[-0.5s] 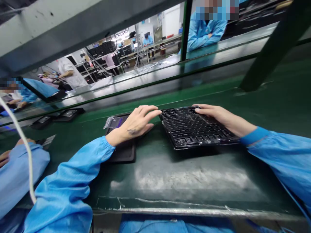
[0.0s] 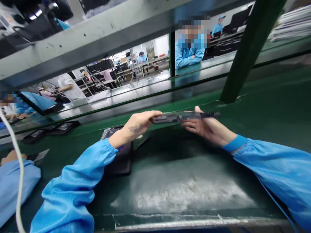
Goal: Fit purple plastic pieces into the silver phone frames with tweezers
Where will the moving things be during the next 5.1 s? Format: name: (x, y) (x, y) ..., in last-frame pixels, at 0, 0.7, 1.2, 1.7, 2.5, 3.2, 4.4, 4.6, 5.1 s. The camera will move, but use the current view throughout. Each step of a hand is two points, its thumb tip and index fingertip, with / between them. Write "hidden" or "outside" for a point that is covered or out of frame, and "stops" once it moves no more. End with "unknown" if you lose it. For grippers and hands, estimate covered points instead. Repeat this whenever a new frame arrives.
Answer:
black plastic compartment tray: (184, 117) (164, 79) (168, 100) (174, 117) (170, 123) (176, 124) stops
left hand: (153, 119)/(160, 117) (148, 92)/(143, 94) (157, 105)/(154, 107) (164, 118)/(161, 119) (155, 116)/(155, 111) (163, 105)/(168, 99) (162, 117)/(164, 105) (163, 117)/(165, 105) (167, 122)/(170, 108)
right hand: (192, 109)/(183, 113) (195, 106)/(184, 111) (188, 113)/(188, 116) (194, 112)/(192, 104) (186, 117)/(182, 112) (186, 115)/(184, 112) (189, 117)/(187, 107) stops

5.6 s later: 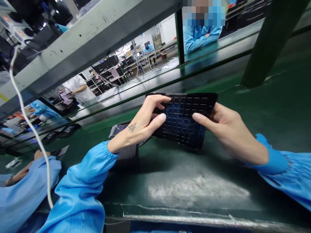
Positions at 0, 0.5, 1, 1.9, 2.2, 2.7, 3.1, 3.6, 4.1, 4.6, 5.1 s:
black plastic compartment tray: (180, 120) (181, 118) (185, 114) (183, 116) (181, 121) (181, 119) (181, 120) (179, 122) (180, 120) (182, 120) (187, 117)
left hand: (167, 115)/(172, 102) (159, 114)/(159, 111) (168, 110)/(165, 108) (164, 105)/(162, 113) (171, 110)/(166, 116) (160, 108)/(160, 113) (166, 111)/(165, 116) (161, 119)/(161, 122) (164, 113)/(162, 115) (166, 116)/(164, 120) (161, 122)/(156, 120)
right hand: (192, 113)/(190, 105) (194, 110)/(192, 101) (193, 113)/(196, 100) (194, 112)/(194, 100) (191, 116)/(190, 105) (191, 114)/(189, 103) (191, 114)/(190, 105) (191, 115)/(188, 106) (191, 115)/(189, 105) (192, 113)/(190, 107) (197, 110)/(197, 106)

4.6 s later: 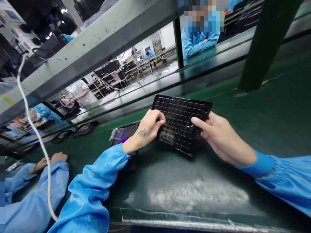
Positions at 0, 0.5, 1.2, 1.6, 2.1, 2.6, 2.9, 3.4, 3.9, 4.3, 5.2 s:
black plastic compartment tray: (180, 123) (185, 120) (179, 125) (181, 125) (181, 124) (179, 126) (177, 128) (175, 131) (176, 130) (180, 131) (180, 133)
left hand: (164, 120)/(162, 123) (159, 125)/(154, 124) (141, 130)/(140, 129) (137, 134)/(134, 132) (143, 132)/(144, 130) (143, 131)/(146, 124) (152, 127)/(156, 123) (155, 126)/(155, 130) (152, 126)/(153, 126) (154, 135)/(156, 134) (152, 134)/(153, 139)
right hand: (189, 116)/(187, 110) (195, 113)/(194, 110) (189, 119)/(184, 112) (191, 118)/(185, 112) (191, 117)/(186, 112) (190, 118)/(186, 113) (185, 121)/(183, 114) (183, 124)/(180, 118) (184, 122)/(183, 118) (187, 122)/(186, 118) (187, 124)/(183, 121)

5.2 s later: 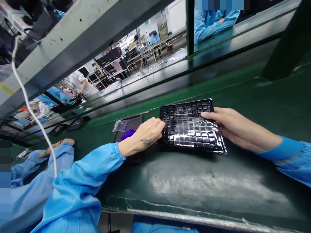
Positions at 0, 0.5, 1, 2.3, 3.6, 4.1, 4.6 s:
black plastic compartment tray: (190, 126) (194, 127) (185, 136) (191, 130) (191, 132) stops
left hand: (159, 127)/(160, 132) (163, 133)/(164, 132) (158, 137)/(158, 142) (165, 136)/(163, 138) (168, 136)/(168, 137) (167, 133)/(166, 137) (161, 139)/(163, 140)
right hand: (199, 116)/(196, 113) (200, 116)/(196, 115) (197, 118)/(197, 122) (197, 119)/(193, 118) (197, 121)/(192, 119) stops

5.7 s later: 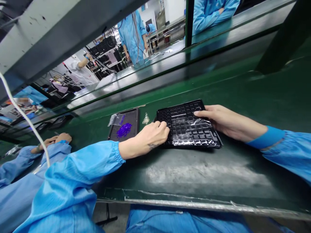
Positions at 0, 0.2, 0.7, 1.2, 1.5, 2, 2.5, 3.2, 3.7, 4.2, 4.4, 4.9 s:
black plastic compartment tray: (186, 126) (188, 128) (187, 126) (186, 125) (186, 125) (182, 126) (181, 124) (179, 127) (178, 123) (181, 142) (177, 139) (169, 138)
left hand: (160, 130)/(161, 134) (160, 132)/(160, 135) (160, 129)/(160, 128) (167, 132)/(165, 131) (165, 129)/(164, 131) (157, 121)/(157, 124) (151, 117)/(151, 117) (158, 119)/(153, 121) unknown
right hand: (192, 116)/(187, 113) (192, 116)/(187, 114) (192, 115)/(188, 114) (192, 115)/(188, 113) (191, 115)/(187, 113) (189, 115)/(186, 114) (190, 111)/(187, 110) (195, 116)/(190, 107) (208, 110)/(195, 103) (208, 123)/(200, 125) (208, 119)/(192, 122) (174, 145)/(163, 133)

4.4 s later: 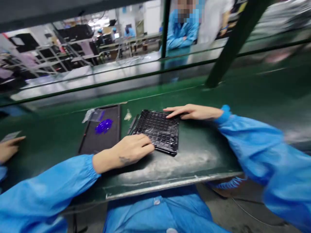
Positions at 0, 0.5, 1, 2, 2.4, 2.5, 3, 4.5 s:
black plastic compartment tray: (156, 131) (150, 130) (150, 130) (150, 130) (150, 130) (150, 130) (150, 130) (162, 108)
clear tape strip: hidden hidden (143, 127) (149, 119) (152, 115) (152, 114) (153, 110) (155, 106)
left hand: (148, 150)/(147, 152) (153, 142)/(150, 145) (140, 118)/(138, 125) (146, 139)/(148, 133) (146, 148)/(151, 142) (145, 148)/(150, 142) (148, 148)/(150, 143) (139, 116)/(151, 108)
right hand: (178, 116)/(167, 118) (153, 137)/(143, 128) (154, 138)/(142, 128) (147, 126)/(151, 130) (147, 120)/(151, 122) (147, 117)/(152, 119) (149, 113)/(152, 114) (176, 90)/(168, 98)

